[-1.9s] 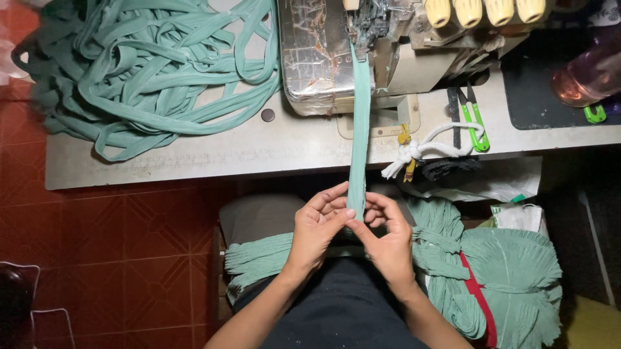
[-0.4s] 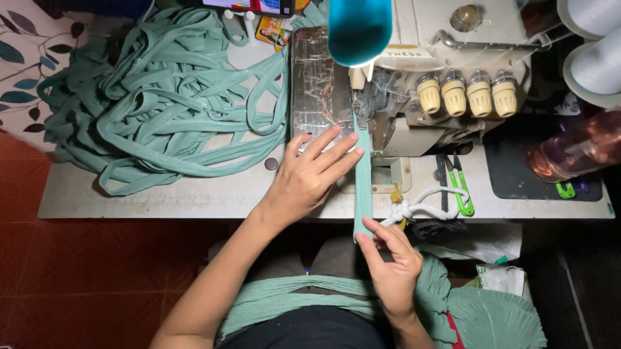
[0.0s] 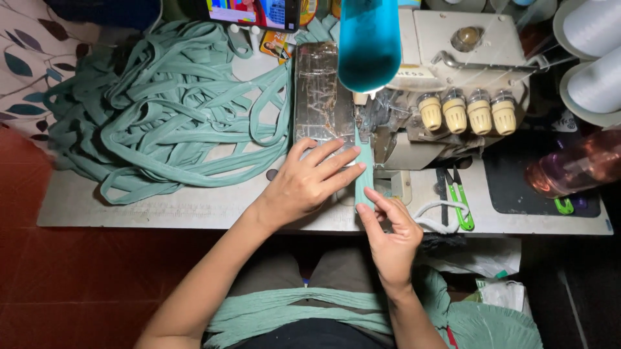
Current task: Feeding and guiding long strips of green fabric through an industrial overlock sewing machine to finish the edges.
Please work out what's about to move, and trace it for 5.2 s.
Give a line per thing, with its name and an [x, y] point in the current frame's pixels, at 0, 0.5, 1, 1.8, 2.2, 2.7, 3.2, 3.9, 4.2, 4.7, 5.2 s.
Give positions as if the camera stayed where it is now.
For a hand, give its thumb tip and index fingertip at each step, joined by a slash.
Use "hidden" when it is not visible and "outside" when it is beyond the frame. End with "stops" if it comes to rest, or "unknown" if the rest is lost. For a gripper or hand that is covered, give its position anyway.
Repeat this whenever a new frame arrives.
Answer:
long green fabric strip: [364, 174] [360, 146] [368, 134] hidden hidden hidden hidden hidden hidden hidden hidden
long green fabric strip: hidden hidden hidden [265, 307] [259, 320] [327, 262] [388, 220] [383, 220] [385, 229] [384, 231] [344, 251]
left hand: [344, 171]/[361, 166] [336, 167]/[355, 156] [355, 169]/[370, 141] [260, 305]/[255, 309] [213, 340]/[215, 335] [224, 217]/[221, 219] [334, 134]/[333, 140] [311, 166]/[314, 165] [317, 151]/[324, 152] [317, 148]/[316, 151] [324, 188]/[355, 164]
right hand: [361, 205]/[367, 189] [367, 166]/[364, 157] [394, 191]/[393, 180] [267, 319]/[265, 290] [302, 310]/[305, 311] [379, 269]/[378, 270] [426, 266]/[417, 254] [441, 271]/[445, 272] [439, 276]/[443, 279] [424, 277]/[434, 273] [337, 316]/[340, 316]

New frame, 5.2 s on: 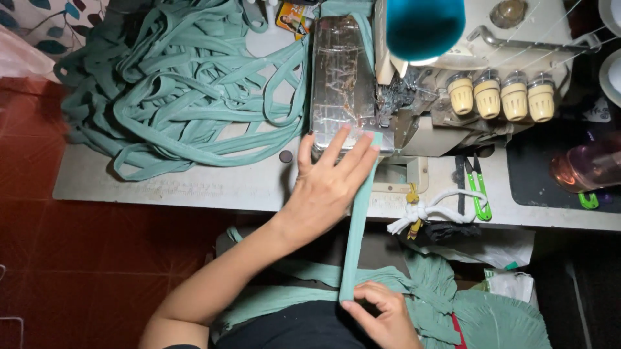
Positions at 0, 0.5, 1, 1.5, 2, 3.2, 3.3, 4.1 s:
long green fabric strip: [355, 238] [369, 225] [384, 224] [380, 197] [384, 193] [377, 262] [374, 268] [362, 257]
left hand: [337, 172]/[372, 149] [366, 158]/[384, 130] [355, 168]/[384, 135] [348, 176]/[383, 143] [359, 166]/[392, 138] [362, 318]/[383, 307] [359, 324]/[373, 301] outside
right hand: [344, 302]/[348, 302] [358, 288]/[358, 289] [376, 283]/[378, 288] [375, 224]/[367, 229] [381, 165]/[374, 162] outside outside [348, 342]/[346, 325]

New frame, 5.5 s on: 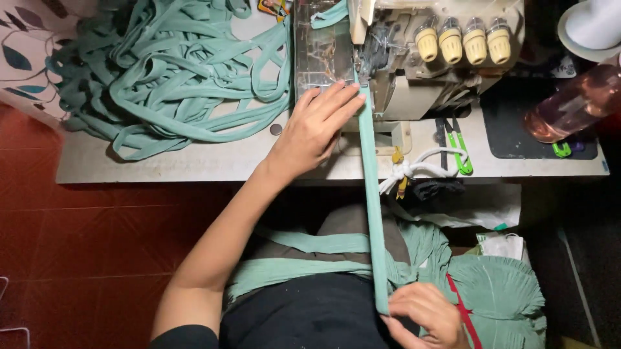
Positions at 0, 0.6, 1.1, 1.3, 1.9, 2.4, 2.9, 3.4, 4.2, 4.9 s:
long green fabric strip: [374, 208] [367, 176] [364, 143] [364, 128] [359, 132] [362, 145] [362, 144] [361, 152] [366, 149] [361, 109]
left hand: [336, 128]/[360, 98] [335, 120]/[358, 100] [341, 124]/[359, 100] [342, 121]/[361, 100] [347, 120]/[362, 95] [328, 181]/[337, 166] [350, 205]/[351, 185] [350, 211]/[347, 189] [337, 112]/[359, 94] [346, 113]/[357, 104]
right hand: [381, 314]/[390, 315] [367, 242]/[368, 248] [363, 180]/[365, 181] [364, 155]/[367, 153] [360, 122]/[362, 119] [354, 203]/[360, 190] [354, 207]/[353, 213] [359, 209]/[362, 217] [367, 217]/[370, 204] [359, 140]/[367, 123]

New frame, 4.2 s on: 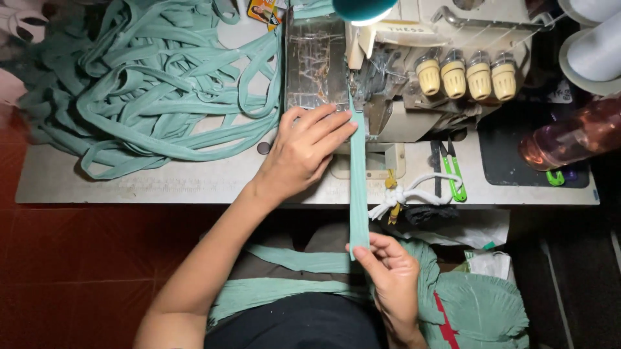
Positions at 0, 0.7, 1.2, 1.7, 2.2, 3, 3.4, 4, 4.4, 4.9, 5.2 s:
long green fabric strip: [358, 179] [354, 138] [352, 114] hidden hidden hidden hidden hidden hidden hidden hidden
long green fabric strip: [320, 262] [320, 262] [320, 262] [320, 262] [292, 258] [312, 235] [222, 254] [301, 242] [289, 244] [285, 252] [286, 267]
left hand: [328, 140]/[352, 124] [338, 144]/[350, 134] [325, 135]/[346, 122] [334, 158]/[349, 141] [266, 241]/[260, 243] [149, 243]/[156, 238] outside [300, 256]/[303, 239] [255, 231]/[264, 220] [243, 257]/[248, 233] [248, 267]/[229, 260]
right hand: [356, 248]/[360, 234] [350, 168]/[360, 151] [365, 131]/[360, 118] [377, 181]/[372, 171] [311, 258]/[317, 240] [428, 231]/[427, 236] [298, 252]/[300, 253] [297, 263]/[300, 247] [316, 251]/[315, 230] [296, 265]/[304, 264] [299, 283]/[310, 281]

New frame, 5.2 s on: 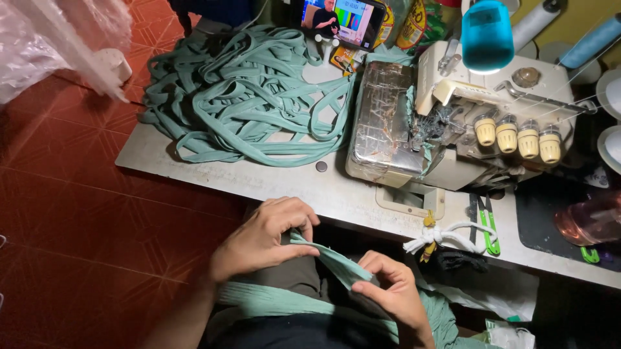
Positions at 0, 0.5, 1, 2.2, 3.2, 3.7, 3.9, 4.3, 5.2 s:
long green fabric strip: [342, 266] [344, 267] [353, 256] [379, 261] [441, 238] [449, 245] [450, 247] [428, 248] [398, 241]
left hand: [319, 252]/[307, 241] [337, 236]/[337, 235] [323, 224]/[340, 222] [394, 244]/[411, 240] [377, 168]/[386, 153] [381, 156]/[389, 156] [386, 155]/[391, 153] [385, 154]/[382, 155] [410, 173]/[429, 152]
right hand: [351, 282]/[361, 284] [354, 282]/[351, 284] [361, 274]/[362, 273] [372, 272]/[370, 261] [459, 279]/[463, 277] [482, 290]/[482, 296] [480, 292]/[482, 300] [444, 297]/[451, 289] [371, 302]/[382, 310]

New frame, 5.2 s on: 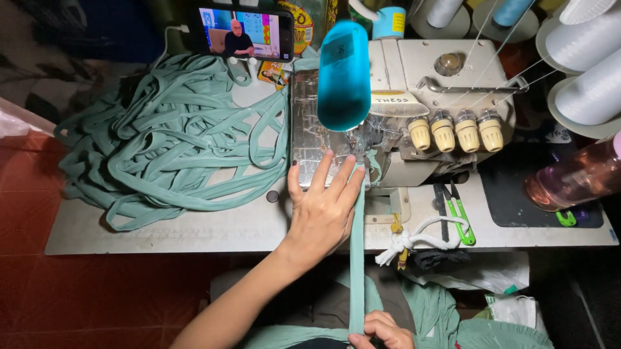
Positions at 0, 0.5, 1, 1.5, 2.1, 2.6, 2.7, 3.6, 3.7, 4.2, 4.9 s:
long green fabric strip: [357, 267] [362, 266] [359, 230] [356, 199] [361, 225] [364, 258] [360, 264] [354, 266] [355, 258] [366, 266] [357, 226]
left hand: [348, 196]/[360, 170] [335, 203]/[355, 173] [333, 206]/[354, 179] [329, 205]/[356, 179] [320, 268]/[336, 248] outside/[349, 334] outside/[348, 336] outside outside [324, 220]/[349, 204] [331, 206]/[352, 194]
right hand: [347, 334]/[360, 340] [360, 330]/[354, 343] [357, 266]/[350, 268] [355, 202]/[348, 202] [360, 299]/[363, 287] outside outside outside outside outside [355, 285]/[346, 285]

